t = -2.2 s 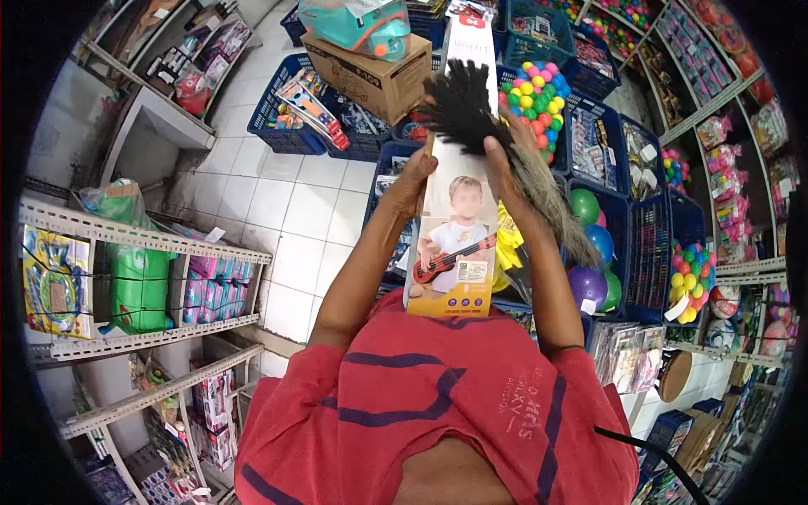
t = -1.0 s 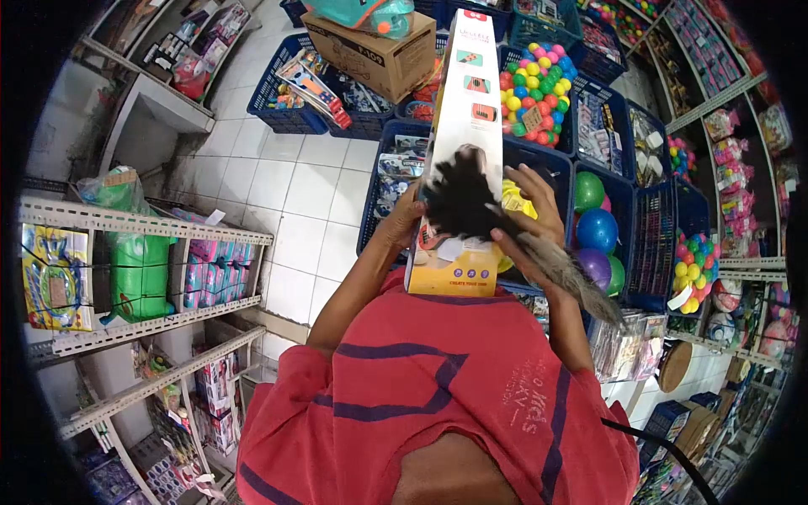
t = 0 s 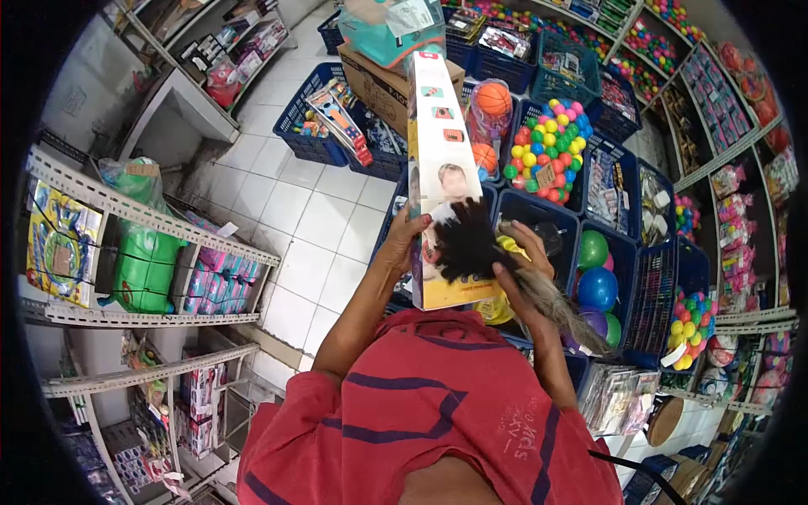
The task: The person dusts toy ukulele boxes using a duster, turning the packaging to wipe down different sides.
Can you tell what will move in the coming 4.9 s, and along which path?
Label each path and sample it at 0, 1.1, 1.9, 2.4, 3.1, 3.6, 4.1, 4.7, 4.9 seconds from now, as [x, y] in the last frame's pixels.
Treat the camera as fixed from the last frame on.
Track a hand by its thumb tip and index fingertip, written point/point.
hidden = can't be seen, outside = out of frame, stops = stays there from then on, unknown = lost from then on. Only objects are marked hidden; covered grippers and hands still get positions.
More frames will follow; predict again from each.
boxed blue toy ukulele: [444, 177] [452, 167] [442, 199] [412, 209] [338, 212] [293, 230] [262, 242] [235, 247] [232, 249]
black and gray feather duster: [520, 275] [493, 259] [516, 226] [511, 217] [357, 201] [291, 68] [233, 249] [221, 289] [201, 230]
left hand: [430, 217]/[435, 196] [469, 250]/[445, 198] [441, 254]/[420, 203] [407, 245]/[398, 234] [327, 256]/[318, 236] [281, 278]/[277, 252] [252, 276]/[250, 258] [225, 280]/[230, 262] [223, 286]/[228, 268]
right hand: [495, 268]/[495, 250] [455, 224]/[485, 190] [466, 217]/[458, 209] [474, 207]/[467, 210] [325, 233]/[341, 211] [271, 93]/[283, 72] [228, 288]/[232, 260] [218, 322]/[222, 297] [193, 261]/[201, 236]

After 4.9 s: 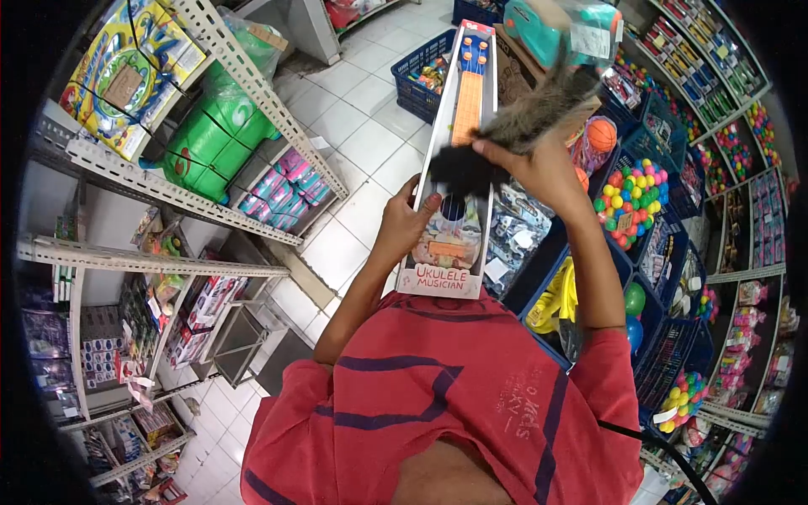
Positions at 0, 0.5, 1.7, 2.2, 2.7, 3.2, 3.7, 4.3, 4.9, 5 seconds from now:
boxed blue toy ukulele: [460, 162] [438, 159] [417, 151] [407, 159] [399, 161] [390, 149] [384, 141] [382, 147] [382, 170] [380, 166]
black and gray feather duster: [515, 129] [476, 157] [453, 157] [446, 186] [448, 180] [444, 167] [441, 148] [419, 136] [439, 101] [452, 86]
left hand: [442, 196]/[420, 179] [421, 192]/[400, 176] [400, 191]/[383, 177] [387, 186]/[377, 182] [370, 175]/[375, 172] [364, 158]/[370, 152] [358, 141]/[370, 142] [356, 131]/[368, 132] [358, 131]/[365, 127] [353, 127]/[363, 121]
right hand: [479, 152]/[491, 132] [446, 192]/[454, 166] [419, 193]/[434, 166] [418, 222]/[426, 192] [409, 211]/[422, 183] [401, 203]/[409, 168] [395, 187]/[406, 152] [384, 175]/[397, 143] [385, 134]/[402, 106] [393, 117]/[411, 92]

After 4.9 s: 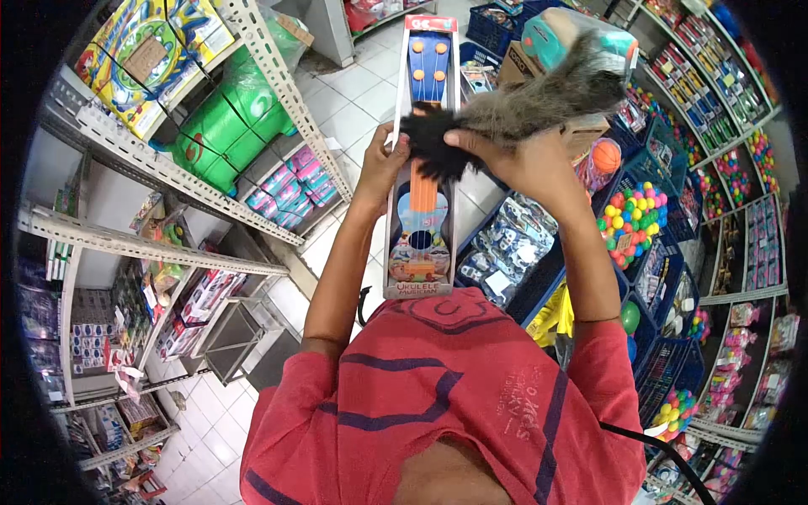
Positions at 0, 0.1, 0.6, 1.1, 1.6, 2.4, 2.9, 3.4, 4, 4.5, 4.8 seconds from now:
boxed blue toy ukulele: [424, 174] [423, 170] [430, 159] [431, 156] [437, 175] [413, 184] [394, 179] [390, 96] [390, 29] outside outside
black and gray feather duster: [508, 116] [516, 103] [532, 64] [522, 42] [507, 131] [450, 213] [447, 188] [458, 100] [448, 31] outside outside
left hand: [408, 133]/[409, 130] [405, 128]/[407, 124] [401, 107]/[409, 110] [412, 112]/[415, 113] [429, 173]/[419, 156] [401, 207]/[388, 180] [380, 203]/[369, 180] [375, 107]/[365, 107] [379, 35]/[367, 34] outside/[358, 2] outside
right hand: [455, 139]/[469, 114] [460, 124]/[476, 103] [458, 90]/[477, 68] [452, 55]/[469, 34] [468, 146]/[475, 125] [424, 237]/[437, 220] [417, 210]/[429, 198] [441, 104]/[432, 97] [433, 22]/[426, 34] outside/[403, 2] outside

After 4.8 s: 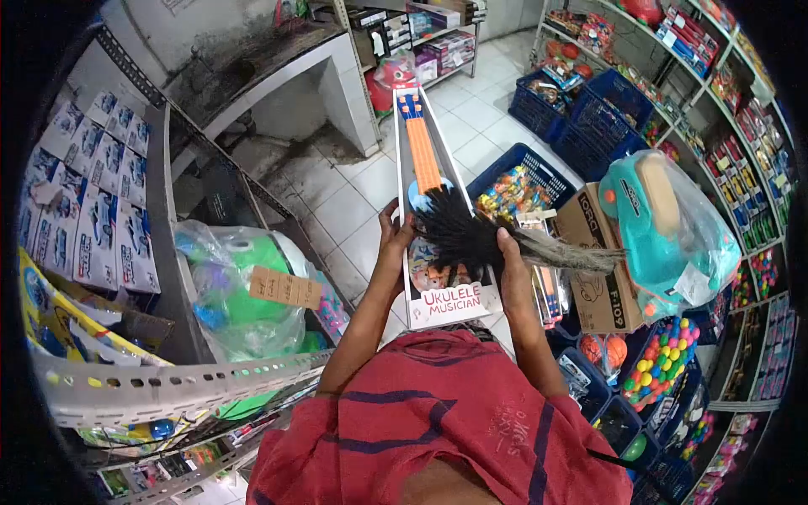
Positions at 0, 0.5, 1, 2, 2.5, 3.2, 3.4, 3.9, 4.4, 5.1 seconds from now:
boxed blue toy ukulele: [433, 205] [444, 94] [410, 48] [433, 7] [458, 0] outside outside outside outside outside
black and gray feather duster: [518, 245] [511, 102] [459, 53] [466, 8] [487, 2] outside outside outside outside outside
left hand: [409, 215]/[401, 201] [427, 98]/[416, 99] [396, 49]/[394, 54] [423, 8]/[421, 14] [451, 1]/[446, 6] outside outside outside outside outside
right hand: [504, 229]/[483, 228] [499, 90]/[484, 107] [450, 43]/[445, 60] [460, 3]/[454, 13] outside/[476, 5] outside outside outside outside outside

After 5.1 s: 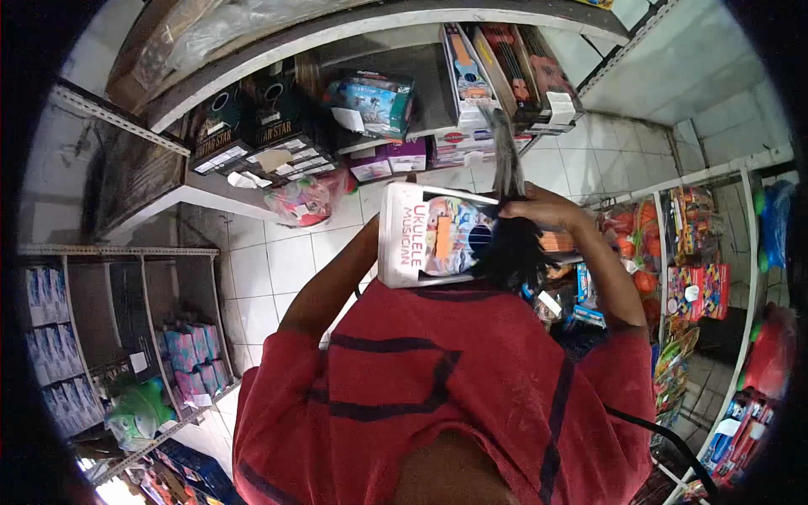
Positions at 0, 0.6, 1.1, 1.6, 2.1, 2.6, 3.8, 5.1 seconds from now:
boxed blue toy ukulele: [495, 237] [486, 153] [462, 156] [458, 177] [449, 162] [446, 153] [438, 126] [436, 89]
black and gray feather duster: [510, 202] [503, 135] [487, 145] [484, 174] [470, 161] [467, 156] [468, 149] [466, 127]
left hand: [400, 170]/[448, 170] [472, 151]/[431, 115] [447, 192]/[426, 144] [452, 201]/[430, 169] [445, 187]/[428, 165] [443, 176]/[432, 160] [439, 174]/[427, 158] [438, 132]/[436, 120]
right hand: [501, 214]/[496, 197] [510, 120]/[493, 126] [488, 134]/[476, 139] [481, 166]/[471, 172] [471, 153]/[461, 158] [465, 150]/[460, 148] [467, 142]/[458, 142] [467, 119]/[466, 120]

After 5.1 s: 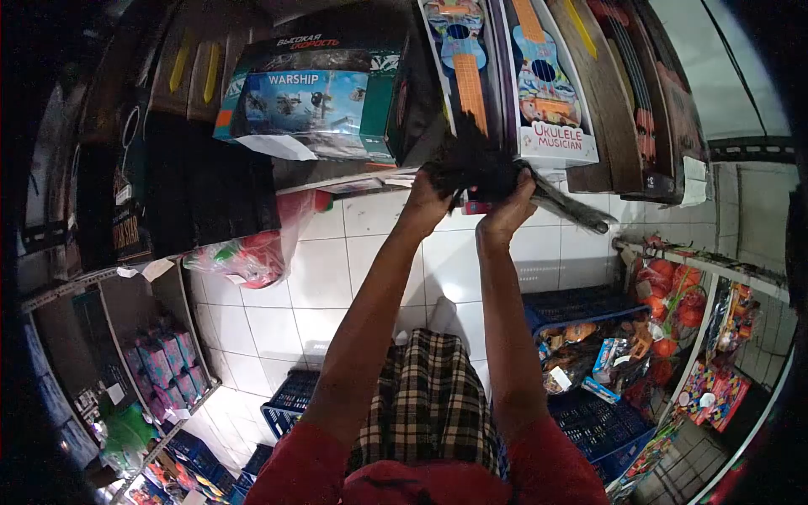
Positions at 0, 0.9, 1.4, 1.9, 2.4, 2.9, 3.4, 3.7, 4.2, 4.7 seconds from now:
boxed blue toy ukulele: [468, 86] [467, 85] [470, 81] [469, 79] [471, 78] [470, 76] [464, 59] stops
black and gray feather duster: [520, 181] [517, 188] [517, 191] [521, 188] [513, 214] [477, 204] [501, 229] [492, 378] outside [132, 495]
left hand: [462, 184]/[460, 153] [460, 193]/[464, 169] [461, 182]/[460, 169] [463, 168]/[460, 151] [465, 168]/[466, 143] [457, 164]/[462, 143] [473, 183]/[468, 135] [437, 335]/[407, 257] outside/[117, 470] [132, 488]/[119, 477]
right hand: [526, 169]/[522, 162] [525, 182]/[509, 174] [511, 177]/[505, 175] [515, 168]/[515, 161] [494, 193]/[504, 168] [471, 185]/[468, 165] [489, 197]/[489, 167] [456, 379]/[458, 353] unknown

